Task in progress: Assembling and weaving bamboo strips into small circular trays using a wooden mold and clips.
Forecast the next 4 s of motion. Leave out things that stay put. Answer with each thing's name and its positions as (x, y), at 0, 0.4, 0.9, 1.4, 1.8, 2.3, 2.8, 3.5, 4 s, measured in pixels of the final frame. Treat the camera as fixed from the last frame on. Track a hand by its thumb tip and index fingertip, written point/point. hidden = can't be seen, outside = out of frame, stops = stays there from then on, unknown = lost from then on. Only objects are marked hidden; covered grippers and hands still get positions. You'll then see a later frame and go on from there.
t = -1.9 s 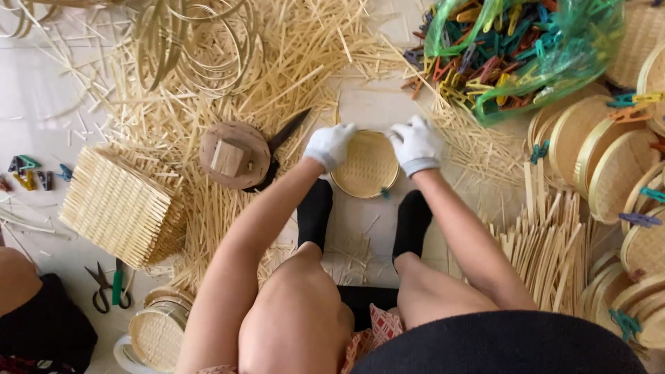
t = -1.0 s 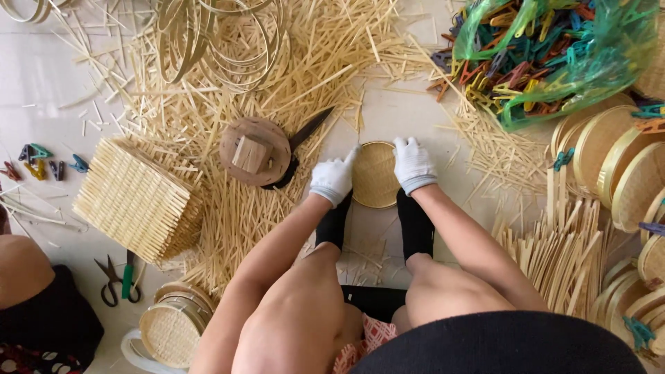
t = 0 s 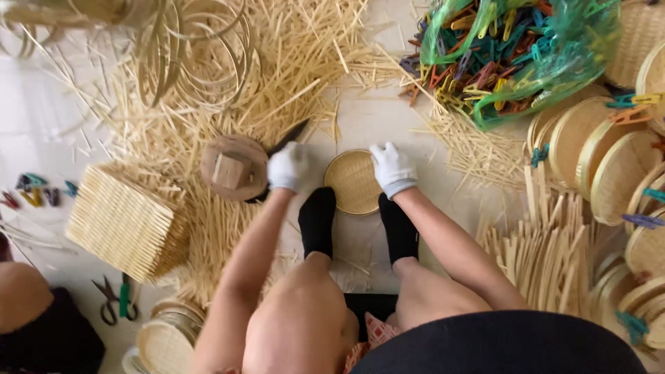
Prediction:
round woven bamboo tray: (354, 182) (365, 181) (369, 180) (365, 184) stops
left hand: (306, 150)/(299, 153) (369, 153)/(374, 142) (344, 164)/(344, 158) (341, 164)/(337, 164) (343, 166)/(340, 164) (346, 168)/(339, 167) (350, 157)/(344, 162) (346, 160)/(340, 161) (349, 163)/(338, 165)
right hand: (372, 157)/(373, 153) (386, 155)/(384, 148) (380, 171)/(397, 143) (385, 167)/(395, 157) (367, 162)/(371, 153) (369, 158)/(367, 154) (370, 158)/(368, 154) (373, 157)/(374, 153) (385, 169)/(391, 161)

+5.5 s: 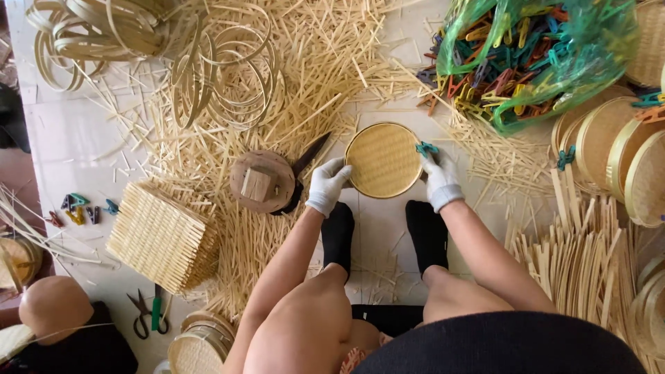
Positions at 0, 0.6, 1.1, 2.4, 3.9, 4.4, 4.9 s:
round woven bamboo tray: (383, 160) (381, 197) (399, 223) (396, 221) hidden hidden hidden
teal plastic clip: (426, 150) (417, 223) (435, 254) (383, 264) hidden hidden hidden
left hand: (350, 166)/(352, 157) (361, 187)/(368, 171) (370, 214)/(379, 194) (356, 208)/(357, 182) (301, 259)/(295, 247) (285, 244)/(279, 227) (179, 240)/(180, 238)
right hand: (422, 156)/(423, 146) (402, 187)/(397, 163) (422, 199)/(420, 186) (425, 212)/(422, 210) unknown

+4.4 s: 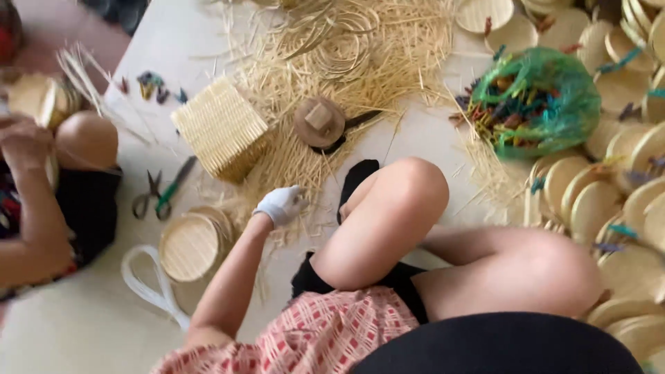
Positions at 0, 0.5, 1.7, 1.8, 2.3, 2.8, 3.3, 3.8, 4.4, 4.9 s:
square woven bamboo mat: (219, 126) (219, 126) (229, 144) (232, 152) (220, 138) (214, 134) (227, 161) (298, 88) (519, 114) (540, 113)
left hand: (311, 209)/(307, 196) (207, 183)/(205, 184) (224, 156)/(180, 163) (222, 154)/(182, 160) (216, 136)/(190, 143) (192, 155)/(186, 166) (261, 153)/(256, 136) (255, 101)/(257, 75) (423, 107)/(428, 98) (459, 83)/(465, 68)

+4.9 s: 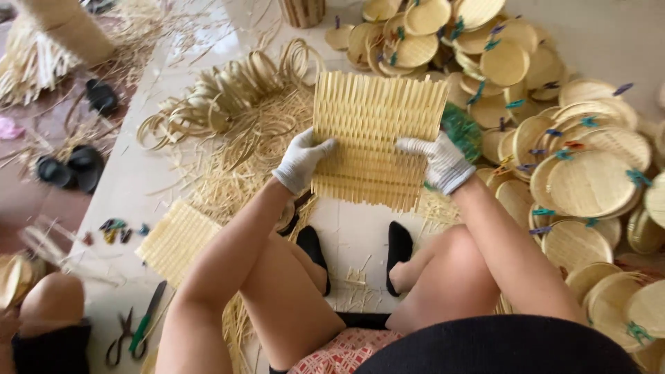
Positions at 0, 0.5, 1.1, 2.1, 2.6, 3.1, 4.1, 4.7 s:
square woven bamboo mat: (377, 140) (375, 141) (353, 201) (338, 261) (337, 259) (338, 254) (338, 257) (337, 250)
round wooden mold with block handle: (285, 216) (285, 216) (285, 216) (325, 229) (329, 229) stops
left hand: (334, 141)/(336, 132) (331, 144)/(334, 132) (248, 200)/(244, 194) (330, 256)/(324, 229) (333, 255)/(325, 230) (334, 254)/(326, 229) (333, 253)/(325, 225) (330, 247)/(321, 219)
right hand: (404, 143)/(400, 126) (408, 149)/(405, 133) (371, 201)/(371, 196) (364, 252)/(362, 254) (364, 251)/(363, 253) (364, 247)/(360, 248) (366, 248)/(365, 250) (348, 243)/(347, 249)

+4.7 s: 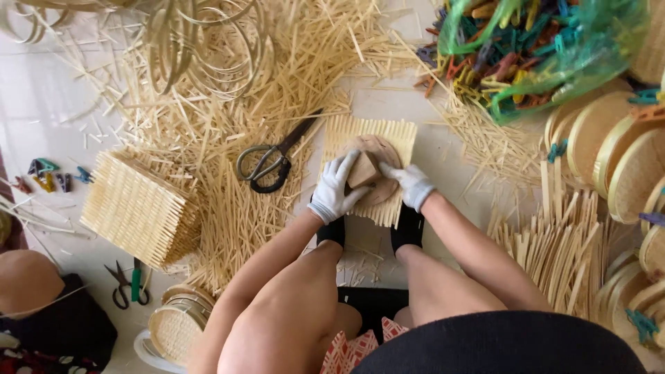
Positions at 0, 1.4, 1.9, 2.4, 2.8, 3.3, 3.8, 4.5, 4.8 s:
square woven bamboo mat: (367, 170) (407, 136) (404, 136) (402, 147) (392, 151) (404, 148) (362, 159) (383, 161) (383, 160)
round wooden mold with block handle: (370, 170) (408, 147) (401, 146) (400, 155) (390, 160) (400, 155) hidden hidden hidden
loose bamboo strips: hidden (337, 107) (333, 116) (267, 114) (242, 217) hidden hidden hidden hidden
left hand: (364, 189)/(351, 148) (330, 172)/(329, 170) (332, 172)/(336, 175) (264, 169)/(266, 164) (256, 220)/(245, 207) (278, 205)/(278, 200) (293, 181)/(287, 165) (365, 174)/(375, 156) (365, 143)/(361, 115)
right hand: (383, 165)/(379, 166) (440, 147)/(432, 128) (429, 146)/(424, 128) (427, 153)/(423, 134) (419, 157)/(410, 135) (429, 154)/(423, 133) (383, 171)/(359, 167) (401, 160)/(392, 133) (397, 160)/(404, 112)

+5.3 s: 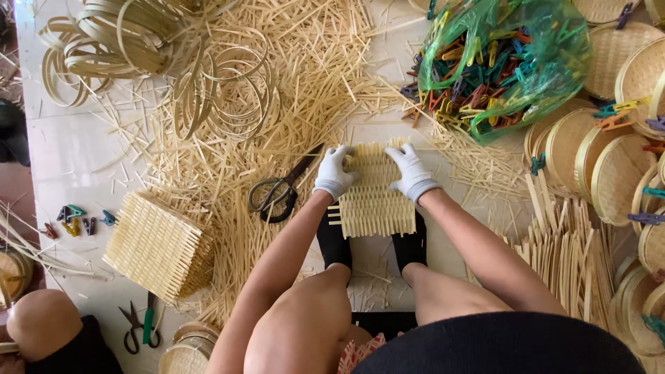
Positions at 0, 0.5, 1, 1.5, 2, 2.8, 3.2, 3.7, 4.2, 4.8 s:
square woven bamboo mat: (376, 189) (373, 187) (375, 187) (378, 186) (371, 157) stops
left hand: (360, 177)/(352, 152) (358, 174)/(351, 150) (360, 174)/(350, 150) (356, 172)/(351, 151) (354, 186)/(359, 163) (355, 193)/(371, 156) (350, 198)/(365, 155) (349, 192)/(362, 159) (348, 190)/(363, 158) (372, 200)/(368, 153)
right hand: (389, 189)/(386, 148) (389, 186)/(387, 152) (388, 189)/(387, 146) (392, 186)/(389, 150) (395, 163)/(382, 149) (395, 194)/(384, 153) (388, 198)/(380, 155) (383, 196)/(378, 155) (383, 195)/(378, 155) (377, 204)/(381, 155)

